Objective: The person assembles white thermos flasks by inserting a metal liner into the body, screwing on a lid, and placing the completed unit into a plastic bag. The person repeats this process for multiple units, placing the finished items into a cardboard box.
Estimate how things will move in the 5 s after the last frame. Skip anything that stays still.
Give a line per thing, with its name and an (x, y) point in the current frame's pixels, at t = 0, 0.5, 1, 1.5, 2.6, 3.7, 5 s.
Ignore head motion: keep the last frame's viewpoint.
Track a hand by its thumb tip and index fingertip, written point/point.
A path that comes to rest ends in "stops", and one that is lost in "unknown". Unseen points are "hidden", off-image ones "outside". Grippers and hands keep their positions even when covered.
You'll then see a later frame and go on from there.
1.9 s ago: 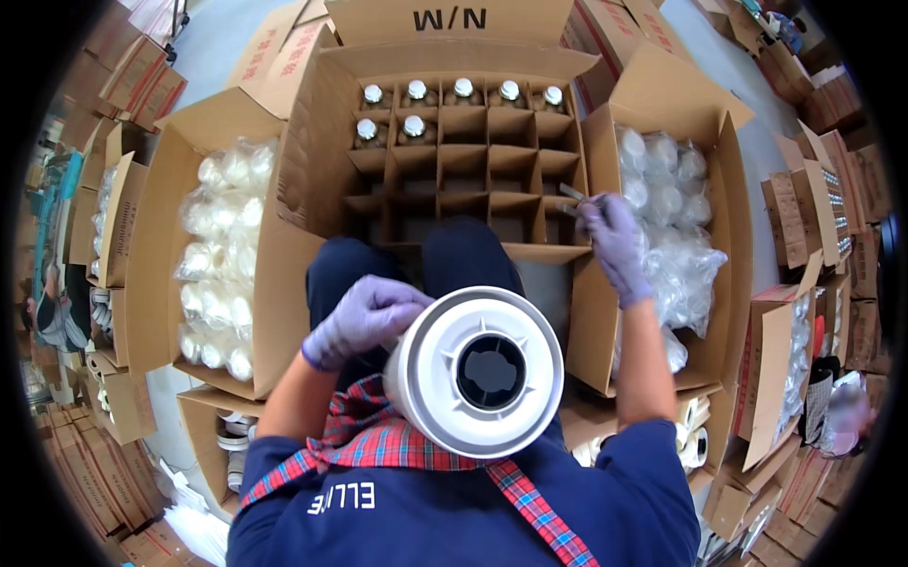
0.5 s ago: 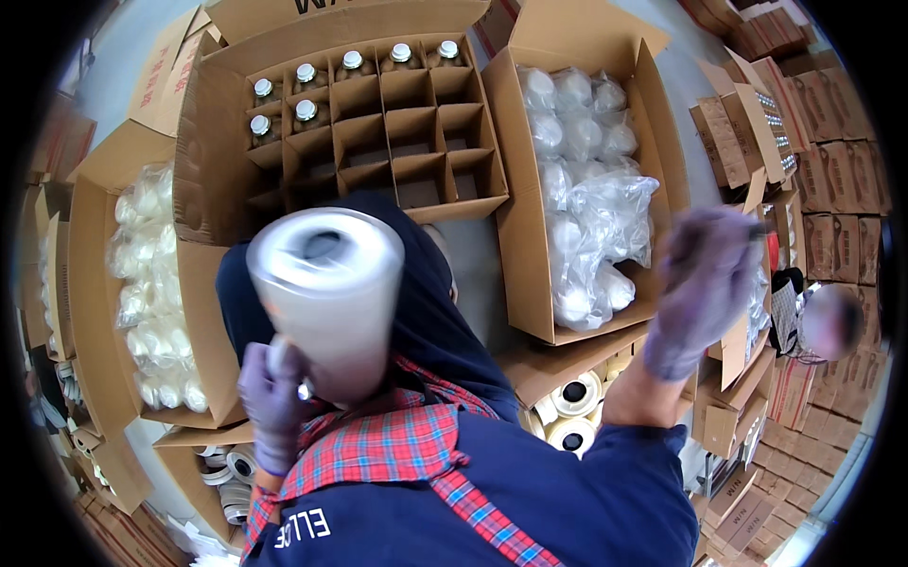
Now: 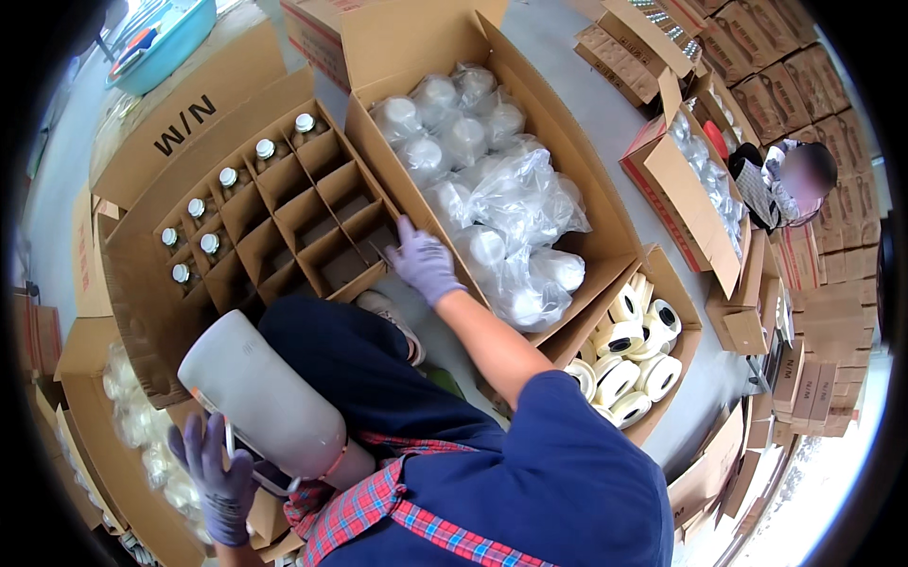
white thermos flask: (272, 404) (285, 427) (282, 424) (291, 458) (277, 447) (551, 243) (592, 249)
bunch of clear plastic bags: (522, 196) (531, 47) (459, 108) stops
clear plastic bag: hidden hidden (506, 285) (183, 304) (186, 348) (540, 229) (598, 246)
left hand: (253, 456)/(230, 447) (230, 443)/(247, 456) (190, 476)/(180, 451) (194, 305)/(166, 270) (212, 414)/(203, 395) (314, 460)/(302, 430) (244, 468)/(234, 445)
right hand: (397, 247)/(413, 216) (523, 61)/(520, 73) (490, 244)/(504, 235) (83, 206)/(73, 174) (287, 340)/(298, 340) (617, 258)/(607, 224) (466, 230)/(474, 226)

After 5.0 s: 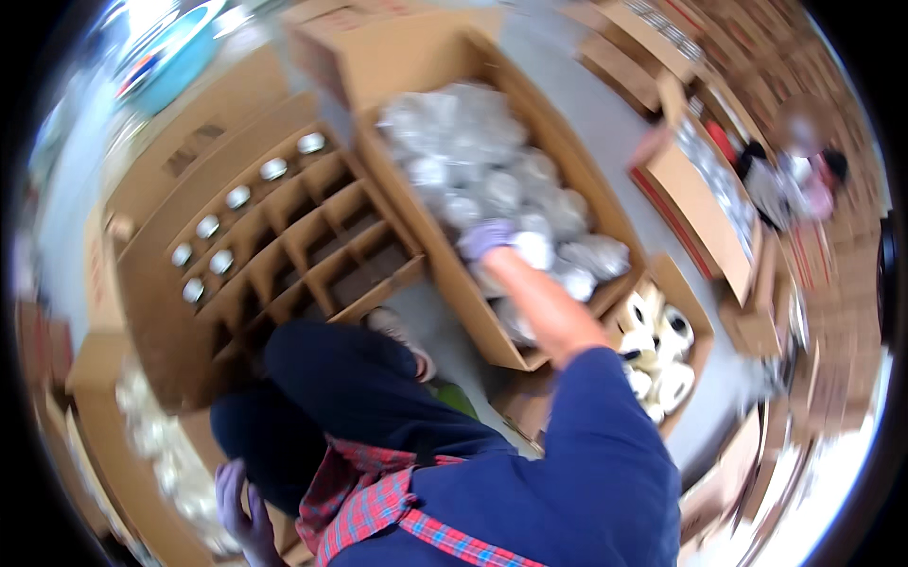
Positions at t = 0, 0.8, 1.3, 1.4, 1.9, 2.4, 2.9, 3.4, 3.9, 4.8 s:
white thermos flask: (522, 252) (268, 407) (282, 412) (282, 412) (331, 417) (449, 370) (396, 398) (399, 445) (450, 347) (348, 364)
shiny silver flask liner: (223, 262) (222, 278) (144, 322) (155, 328) hidden hidden hidden hidden hidden hidden
white thermos cup lid: hidden hidden hidden hidden hidden (334, 483) (350, 477) (367, 470) (383, 463) (329, 468)
left hand: (253, 486)/(243, 464) (231, 416)/(232, 408) (147, 339)/(165, 295) (161, 353)/(164, 304) (340, 492)/(267, 431) (308, 481)/(308, 461) (350, 526)/(258, 490) outside (374, 495)/(335, 447) (346, 498)/(334, 496)
right hand: (463, 246)/(471, 242) (225, 281)/(220, 262) (181, 366)/(139, 323) (162, 334)/(129, 277) (296, 349)/(289, 340) (493, 357)/(477, 342) (420, 373)/(398, 344) (392, 400)/(373, 374) (464, 328)/(452, 304) (368, 310)/(354, 276)

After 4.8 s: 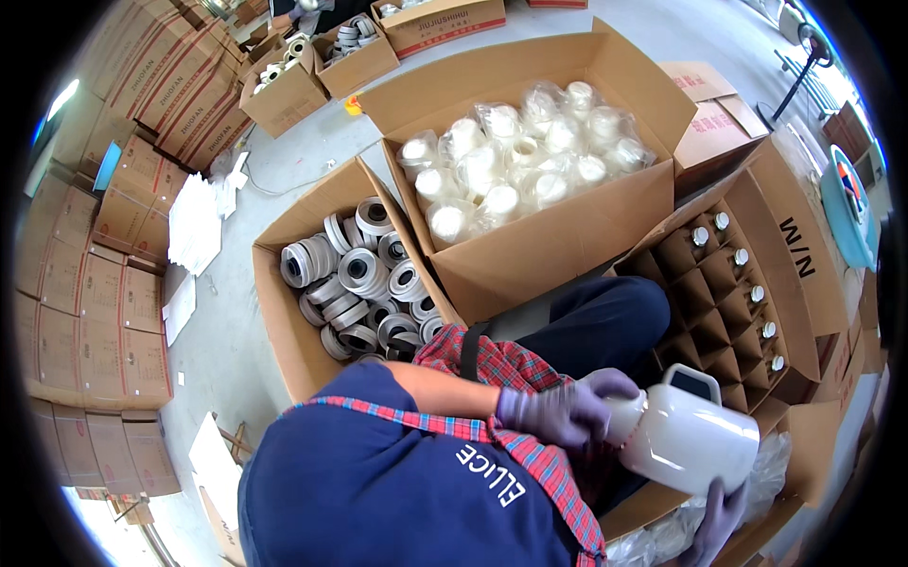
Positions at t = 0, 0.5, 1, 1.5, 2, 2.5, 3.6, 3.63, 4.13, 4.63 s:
white thermos flask: (684, 439) (667, 414) (666, 417) (644, 422) (654, 417) (654, 417) (664, 397) (665, 396) (680, 386) (687, 391)
white thermos cup lid: (619, 417) (591, 432) (588, 437) (600, 461) (621, 465) hidden hidden hidden hidden hidden
round white thermos base with black centre: hidden hidden (343, 290) (743, 390) (770, 363) (779, 324) (735, 357) (735, 356) (739, 348) (757, 360)
left hand: (596, 434)/(608, 429) (386, 267)/(382, 267) (368, 283)/(356, 279) (695, 383)/(718, 278) (737, 415)/(776, 315) (756, 369)/(787, 282) (709, 343)/(724, 349) (708, 335)/(723, 345) (726, 300)/(728, 312) (707, 297)/(708, 292)
right hand: (733, 478)/(739, 456) (723, 399)/(731, 385) (725, 411)/(749, 390) (765, 419)/(797, 373) (765, 389)/(790, 362) (760, 349)/(798, 319) (731, 407)/(737, 361) (731, 410)/(739, 360) (762, 388)/(769, 355) (745, 409)/(747, 377)

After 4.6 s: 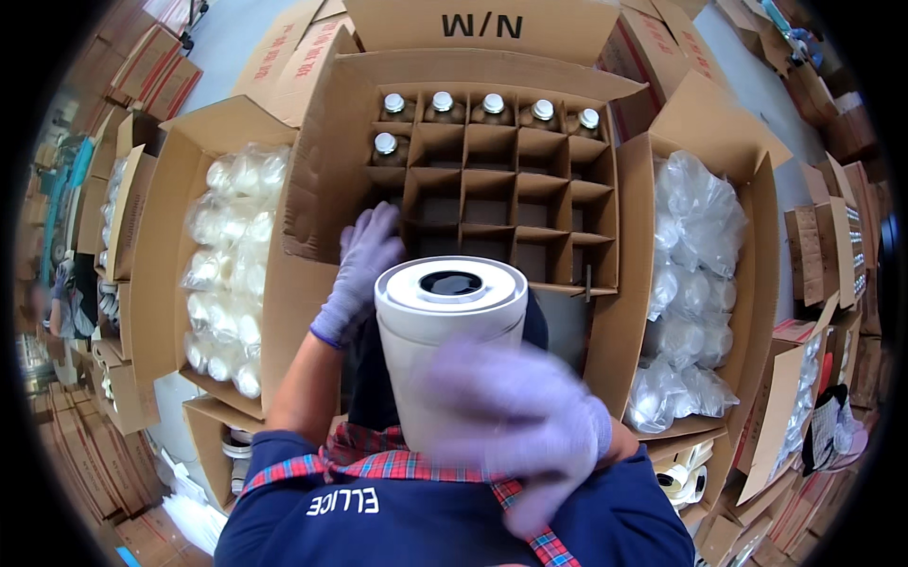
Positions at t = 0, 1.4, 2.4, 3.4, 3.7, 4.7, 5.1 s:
small metal tool: (587, 281) (587, 281) hidden (613, 484) hidden hidden hidden
white thermos flask: (451, 361) (457, 366) (478, 406) (485, 442) (475, 446) (494, 406) (420, 331)
round white thermos base with black centre: (451, 286) (465, 296) (492, 405) (540, 461) (527, 486) (537, 398) hidden
left hand: (396, 240)/(410, 217) (447, 261)/(474, 231) (400, 384)/(405, 398) (446, 419)/(442, 417) (468, 405)/(478, 393) (441, 457)/(416, 440) (354, 379)/(356, 352)
right hand: (489, 365)/(465, 313) (467, 380)/(479, 259) (583, 273)/(592, 274) (622, 500)/(626, 488) (559, 530)/(549, 524) (600, 395)/(611, 384) (589, 251)/(592, 249)

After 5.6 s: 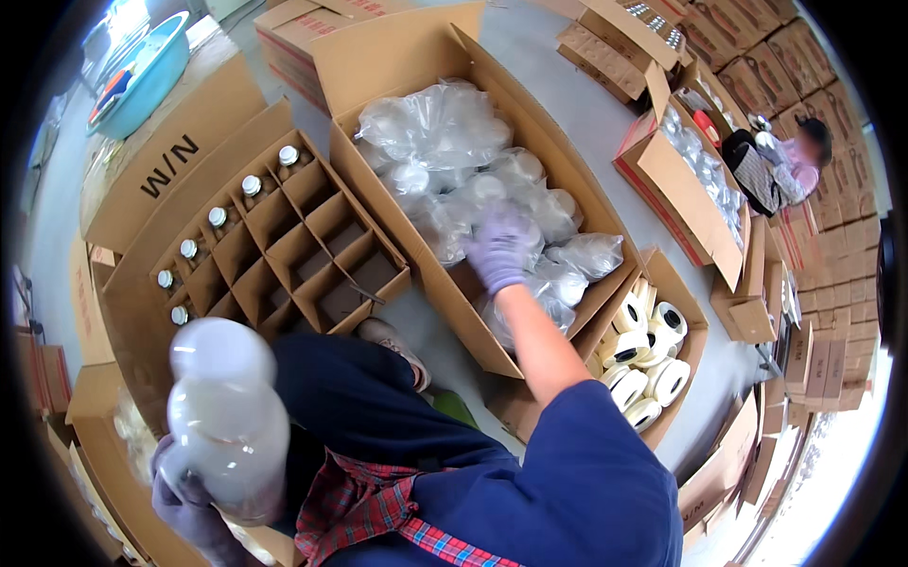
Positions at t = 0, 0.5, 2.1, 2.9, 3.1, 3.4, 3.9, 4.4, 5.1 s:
white thermos flask: (230, 425) (291, 482) (312, 465) (510, 279) (496, 276) (486, 274) stops
white thermos cup lid: (220, 354) (233, 412) (265, 384) hidden hidden hidden hidden hidden hidden
clear plastic bag: (499, 234) (185, 392) (279, 427) (530, 274) (496, 272) (483, 269) stops
white thermos flask: hidden hidden hidden hidden hidden (522, 238) (548, 236) (267, 467) (270, 423)
shiny silver flask liner: (182, 316) (182, 316) (182, 316) (182, 316) (182, 316) (182, 316) (182, 316) (182, 316) (150, 330)
left hand: (190, 467)/(194, 463) (243, 458)/(161, 422) (370, 564)/(352, 544) (301, 485)/(291, 459) (289, 477)/(277, 450) (259, 494)/(252, 472) (242, 489)/(231, 469) (219, 499)/(181, 468) (165, 407)/(190, 379)
right hand: (465, 239)/(481, 220) (162, 342)/(173, 332) (449, 494)/(425, 498) (524, 247)/(519, 234) (485, 238)/(488, 239) (470, 249)/(480, 243) (514, 229)/(531, 199) (302, 413)/(279, 401) (164, 331)/(143, 318)

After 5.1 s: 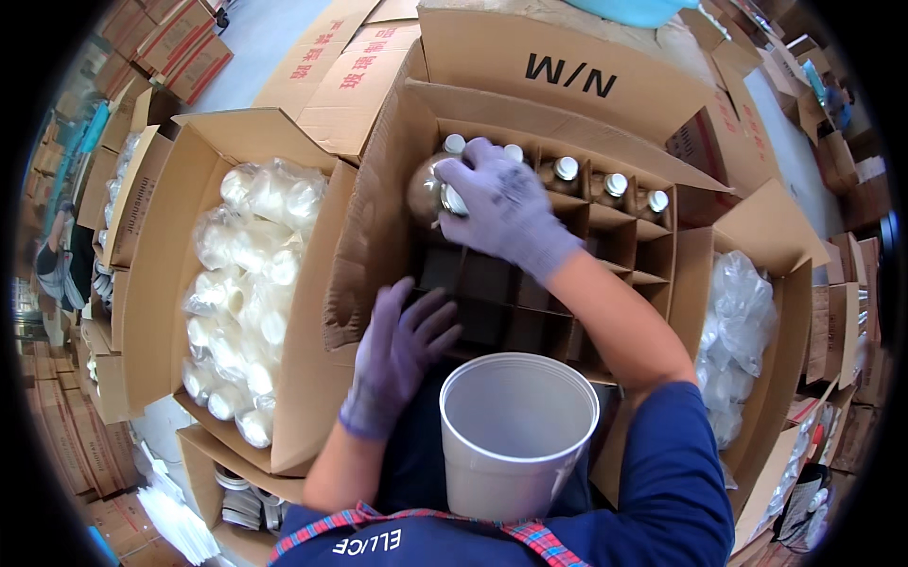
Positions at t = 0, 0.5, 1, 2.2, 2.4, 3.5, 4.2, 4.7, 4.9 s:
white thermos flask: (514, 439) (510, 471) (568, 517) (601, 492) (585, 521) (594, 481) (544, 454) (548, 478) (512, 491)
shiny silver flask liner: (437, 193) (529, 382) hidden hidden hidden hidden hidden hidden hidden
white thermos cup lid: hidden (494, 543) (473, 539) outside outside (470, 494) (504, 511) (491, 541) (485, 544)
left hand: (378, 295)/(421, 283) (461, 413)/(448, 337) outside/(485, 516) outside outside (473, 535)/(479, 489) (270, 504)/(266, 501) (280, 458)/(277, 464) (272, 431)/(265, 437)
right hand: (452, 214)/(443, 174) (499, 341)/(486, 317) (632, 514)/(627, 485) (599, 465)/(602, 438) (576, 465)/(581, 438) (653, 488)/(665, 460) (558, 454)/(562, 407) (575, 469)/(586, 446) (544, 478)/(541, 443)

